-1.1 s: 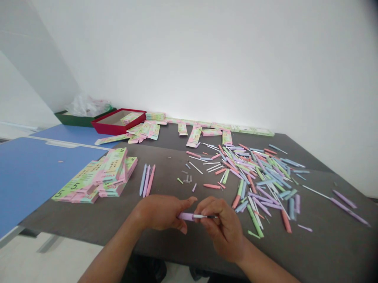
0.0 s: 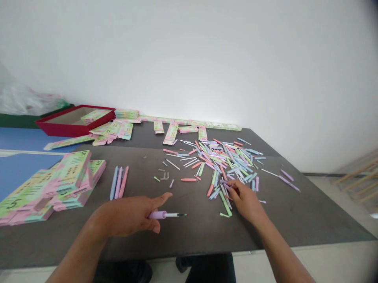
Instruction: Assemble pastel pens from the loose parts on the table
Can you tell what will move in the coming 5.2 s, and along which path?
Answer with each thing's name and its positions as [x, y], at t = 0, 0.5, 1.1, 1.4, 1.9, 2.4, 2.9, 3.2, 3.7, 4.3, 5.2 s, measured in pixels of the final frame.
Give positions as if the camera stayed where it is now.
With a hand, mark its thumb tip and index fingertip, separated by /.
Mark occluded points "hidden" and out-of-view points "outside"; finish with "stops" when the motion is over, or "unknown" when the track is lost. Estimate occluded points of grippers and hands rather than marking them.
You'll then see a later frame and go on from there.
purple pen upper barrel: [157, 215] [158, 219] [153, 210] [149, 209] [150, 210] [154, 206] [156, 203] [158, 199] [154, 199] stops
white ink refill: [174, 215] [176, 220] [170, 210] [165, 208] [166, 209] [170, 203] [171, 200] [172, 196] [168, 195] stops
purple tapered pen front barrel: hidden hidden hidden hidden hidden [229, 171] [204, 185] [198, 185] [212, 162] [197, 178] [204, 161]
left hand: [156, 227]/[169, 195] [155, 232]/[171, 197] [153, 219]/[165, 188] [151, 220]/[160, 189] [151, 222]/[162, 189] [151, 219]/[162, 187] [154, 217]/[164, 187] [157, 215]/[164, 188] [153, 215]/[162, 190] [153, 217]/[163, 191] [153, 218]/[162, 201]
right hand: [230, 189]/[226, 185] [218, 178]/[218, 179] [225, 175]/[226, 177] [230, 179]/[234, 182] [228, 186]/[231, 188] [227, 174]/[231, 176] [205, 186]/[198, 182] [198, 186]/[194, 183] [208, 165]/[210, 167] [198, 179]/[200, 180] [198, 166]/[195, 166]

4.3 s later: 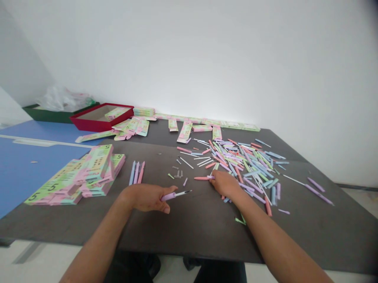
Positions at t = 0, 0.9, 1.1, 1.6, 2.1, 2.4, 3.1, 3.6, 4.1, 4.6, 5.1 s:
purple tapered pen front barrel: [211, 178] [220, 161] [214, 168] [210, 175] [206, 178] [210, 176] [201, 183] [209, 184] [213, 180] [212, 184] [210, 188]
left hand: [168, 213]/[176, 188] [168, 214]/[175, 198] [168, 213]/[172, 206] [167, 216]/[177, 206] [168, 217]/[175, 210] [169, 217]/[178, 207] [168, 218]/[175, 209] [166, 218]/[178, 208] [166, 221]/[177, 208] [167, 220]/[175, 215] [165, 220]/[174, 216]
right hand: [211, 179]/[213, 180] [214, 167]/[210, 166] [204, 173]/[203, 171] [198, 183]/[200, 186] [195, 187]/[197, 189] [199, 185]/[200, 186] [190, 191]/[191, 193] [199, 189]/[197, 179] [209, 185]/[204, 178] [213, 187]/[212, 183] [212, 190]/[210, 186]

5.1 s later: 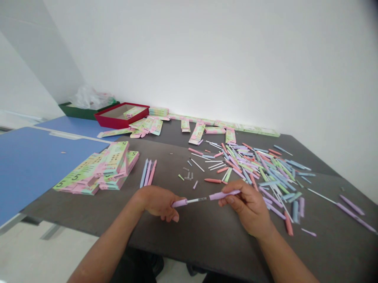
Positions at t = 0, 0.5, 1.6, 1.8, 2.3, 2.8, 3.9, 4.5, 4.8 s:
purple pen upper barrel: [180, 203] [180, 204] [182, 207] [182, 207] [182, 208] [183, 209] stops
purple tapered pen front barrel: [224, 195] [218, 197] [201, 203] [201, 204] [201, 205] [203, 206] stops
left hand: [174, 222]/[183, 218] [176, 224]/[182, 219] [177, 226]/[184, 219] [177, 226]/[186, 218] [177, 227]/[185, 218] [179, 230]/[185, 223] stops
right hand: [226, 197]/[224, 193] [221, 200]/[218, 195] [205, 208]/[200, 203] [204, 208]/[201, 203] [202, 208]/[199, 205] [199, 222]/[201, 192] [204, 214]/[207, 208] [204, 216]/[206, 209] [209, 214]/[205, 211]

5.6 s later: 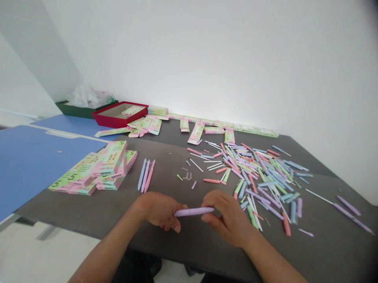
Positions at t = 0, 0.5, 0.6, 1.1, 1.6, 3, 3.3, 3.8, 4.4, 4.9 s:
purple pen upper barrel: [181, 213] [181, 212] [181, 212] [181, 212] [182, 213] [173, 203] [188, 183] [199, 186] [201, 186] [203, 186]
purple tapered pen front barrel: [201, 211] [201, 211] [201, 211] [200, 210] [201, 211] hidden [199, 186] hidden hidden hidden
left hand: [174, 231]/[183, 227] [174, 231]/[184, 223] [175, 231]/[185, 222] [173, 231]/[183, 225] [176, 234]/[183, 227] [172, 218]/[179, 203] [172, 208]/[179, 182] [183, 226]/[190, 195] [184, 236]/[194, 204] [181, 237]/[190, 207]
right hand: [203, 219]/[203, 210] [204, 215]/[202, 211] [205, 215]/[202, 211] [203, 215]/[201, 211] [206, 217]/[202, 211] [183, 206]/[180, 202] [198, 189]/[192, 184] [190, 190]/[204, 194] [191, 188]/[202, 194] [194, 186]/[207, 195]

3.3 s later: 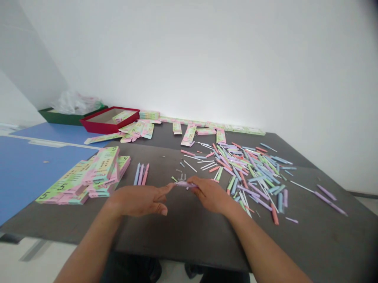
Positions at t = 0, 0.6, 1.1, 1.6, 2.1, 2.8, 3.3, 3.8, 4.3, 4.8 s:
purple pen upper barrel: [182, 184] [195, 187] [197, 188] [198, 188] [229, 168] [231, 166] [205, 174] [188, 178] [176, 180] [156, 176]
purple tapered pen front barrel: [193, 186] hidden hidden hidden [210, 184] [211, 184] [208, 192] [197, 196] [192, 203] [160, 192]
left hand: [167, 210]/[174, 184] [178, 225]/[185, 196] [180, 235]/[189, 204] [177, 236]/[186, 207] unknown
right hand: [192, 189]/[186, 185] [184, 191]/[198, 194] [185, 188]/[196, 194] [188, 186]/[201, 194] [237, 157]/[226, 177] [239, 157]/[227, 175] [204, 167]/[201, 172] [188, 173]/[187, 179] [177, 183]/[179, 187] [157, 176]/[159, 171]

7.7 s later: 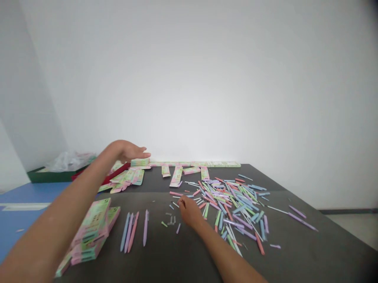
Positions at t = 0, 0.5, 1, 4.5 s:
left hand: [144, 153]/[141, 150] [149, 186]/[147, 181] [159, 219]/[156, 206] [160, 278]/[169, 238]
right hand: [182, 202]/[179, 206] [184, 204]/[182, 208] [175, 213]/[174, 215] [212, 198]/[214, 198]

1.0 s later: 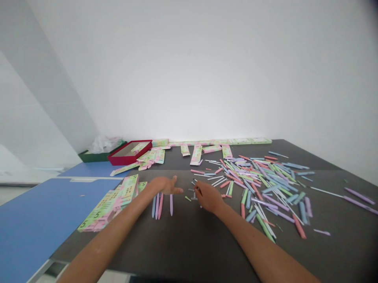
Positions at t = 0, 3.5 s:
left hand: [182, 193]/[178, 181] [187, 244]/[193, 211]
right hand: [197, 189]/[195, 190] [235, 175]/[237, 175]

